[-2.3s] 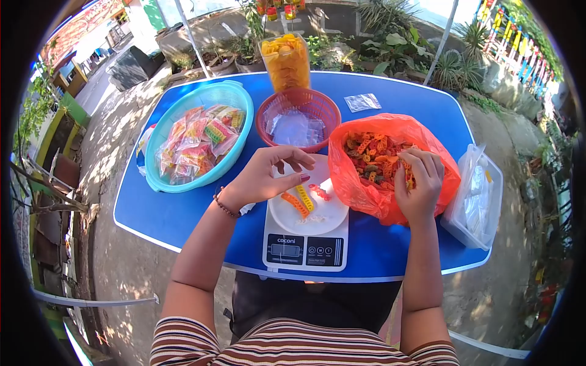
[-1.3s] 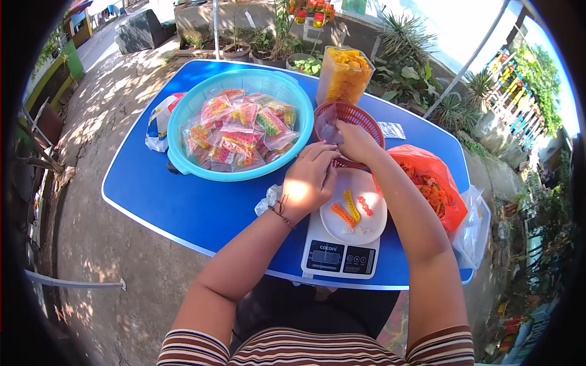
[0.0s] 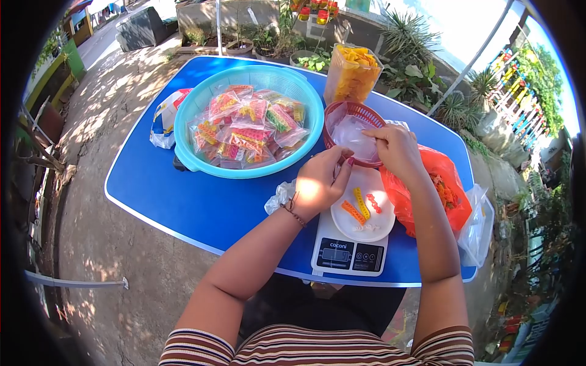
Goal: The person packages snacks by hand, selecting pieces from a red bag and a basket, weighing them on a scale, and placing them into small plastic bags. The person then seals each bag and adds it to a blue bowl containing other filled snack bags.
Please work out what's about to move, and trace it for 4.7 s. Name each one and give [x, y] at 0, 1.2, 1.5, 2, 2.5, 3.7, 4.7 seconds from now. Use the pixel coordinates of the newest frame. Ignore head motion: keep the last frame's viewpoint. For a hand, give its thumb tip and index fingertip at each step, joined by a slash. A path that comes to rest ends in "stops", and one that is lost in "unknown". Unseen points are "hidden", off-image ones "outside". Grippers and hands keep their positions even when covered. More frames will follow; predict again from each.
small clear zip bag: [353, 140] [364, 171] [362, 179] [354, 171] [353, 183] [364, 198] [355, 174]
orange lattice snack strip: [353, 212] [353, 212] [353, 212] [351, 209] [400, 188] [377, 195] [347, 181]
left hand: [350, 164]/[349, 154] [356, 164]/[357, 159] [364, 178]/[371, 175] [358, 165]/[362, 154] [359, 182]/[360, 167] [367, 192]/[363, 197] [357, 157]/[364, 164]
right hand: [377, 140]/[369, 129] [381, 180]/[387, 159] [379, 186]/[387, 171] [360, 212]/[364, 205] [397, 188]/[409, 173] [391, 193]/[397, 186] [372, 204]/[372, 193]

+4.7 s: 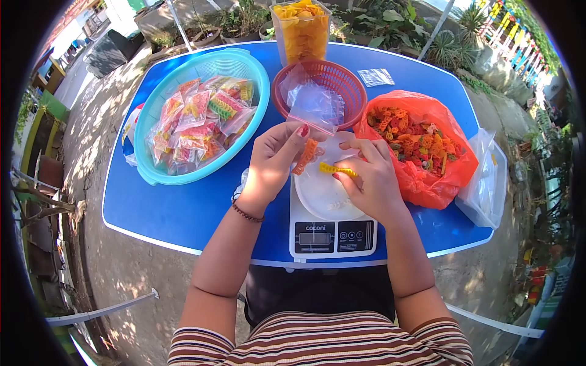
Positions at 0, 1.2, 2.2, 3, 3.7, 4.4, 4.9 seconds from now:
small clear zip bag: [309, 146] [321, 173] [320, 165] [324, 170] [315, 154] [323, 166] [329, 163]
orange lattice snack strip: [306, 156] [313, 181] hidden hidden [306, 161] hidden hidden
yellow lattice snack strip: [337, 170] [335, 168] [323, 173] [326, 175] [310, 164] [323, 173] [327, 170]
red lattice snack strip: hidden hidden [355, 151] [331, 147] [310, 143] hidden hidden
white lattice snack strip: [341, 204] [341, 204] [341, 204] [341, 204] [357, 165] [340, 165] hidden
left hand: [305, 126]/[319, 131] [330, 161]/[333, 158] [327, 161]/[328, 148] [327, 161]/[329, 154] [309, 140]/[312, 130] [323, 156]/[326, 144] [317, 150]/[323, 144]
right hand: [346, 174]/[342, 162] [352, 162]/[355, 153] [364, 157]/[377, 146] [351, 169]/[349, 161] [360, 159]/[361, 148] [342, 172]/[346, 154] [350, 168]/[356, 165]

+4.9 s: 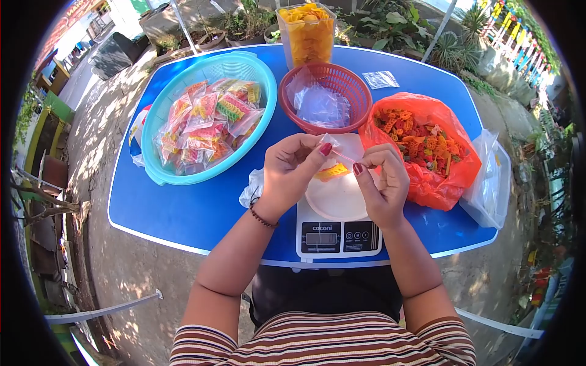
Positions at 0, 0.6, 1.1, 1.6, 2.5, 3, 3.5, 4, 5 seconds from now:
small clear zip bag: [335, 164] [334, 163] [241, 131] hidden hidden hidden hidden hidden hidden
yellow lattice snack strip: [333, 171] [329, 170] [240, 135] hidden hidden hidden hidden hidden hidden
left hand: [324, 151]/[330, 145] [325, 153]/[324, 151] [224, 127]/[212, 109] [233, 141]/[209, 107] [412, 214]/[413, 194] [428, 149]/[420, 146] [403, 119]/[408, 109] [399, 109]/[403, 108] [415, 119]/[412, 109]
right hand: [356, 168]/[362, 166] [350, 168]/[354, 157] [247, 126]/[258, 105] [272, 123]/[267, 96] [384, 155]/[380, 138] [409, 146]/[414, 144] [414, 141]/[419, 122] [417, 143]/[420, 134] [430, 131]/[433, 123]

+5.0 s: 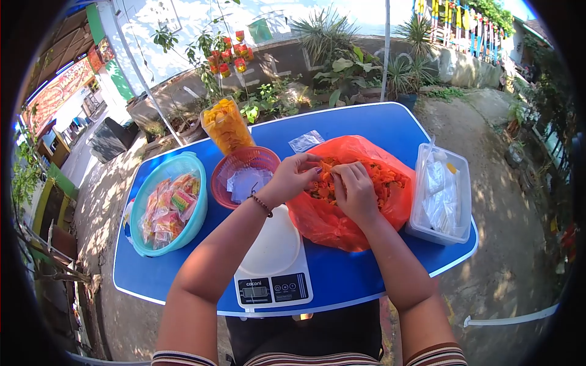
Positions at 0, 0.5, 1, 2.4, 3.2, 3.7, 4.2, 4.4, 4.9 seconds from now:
orange lattice snack strip: [320, 167] [257, 231] [260, 242] stops
small orange snack piece: hidden hidden hidden [256, 234] [232, 246] stops
left hand: [319, 172]/[321, 163] [259, 220]/[252, 213] [315, 203]/[322, 193] [240, 219]/[238, 207] [242, 226]/[241, 211] [251, 234]/[251, 218] [252, 235]/[252, 218] [253, 237]/[253, 220] [248, 235]/[249, 227]
right hand: [335, 179]/[334, 170] [286, 234]/[280, 230] [338, 182]/[337, 175] [280, 233]/[282, 229] [282, 235]/[276, 226] [278, 244]/[275, 237] [280, 242]/[279, 236] stops

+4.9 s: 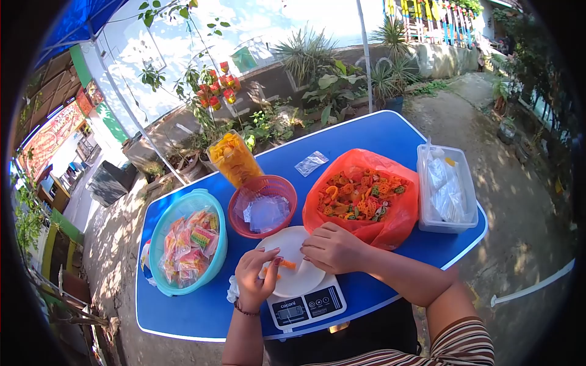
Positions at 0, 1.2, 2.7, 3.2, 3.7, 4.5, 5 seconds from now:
left hand: [277, 259]/[277, 251] [336, 198]/[331, 195] [318, 267]/[309, 244] [369, 219]/[370, 197] [343, 197]/[344, 190] [334, 218]/[330, 214] [335, 206]/[336, 196]
right hand: [309, 260]/[308, 255] [369, 201]/[366, 186] [325, 259]/[317, 246] [384, 191]/[383, 185] [380, 200]/[376, 185] [378, 199]/[377, 193] [377, 198]/[372, 186]

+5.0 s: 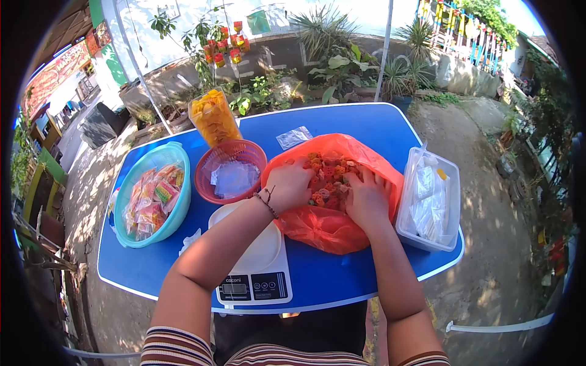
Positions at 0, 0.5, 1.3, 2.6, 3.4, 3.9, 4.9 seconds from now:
left hand: [306, 188]/[311, 177] [330, 195]/[331, 187] [332, 189]/[336, 185] [324, 192]/[334, 181] [336, 216]/[348, 199] [320, 207]/[327, 187] [325, 182]/[329, 175]
right hand: [353, 191]/[351, 176] [360, 191]/[359, 174] [340, 200]/[336, 195] [340, 217]/[343, 204] [362, 196]/[367, 185] [348, 209]/[345, 201] [343, 194]/[349, 173]

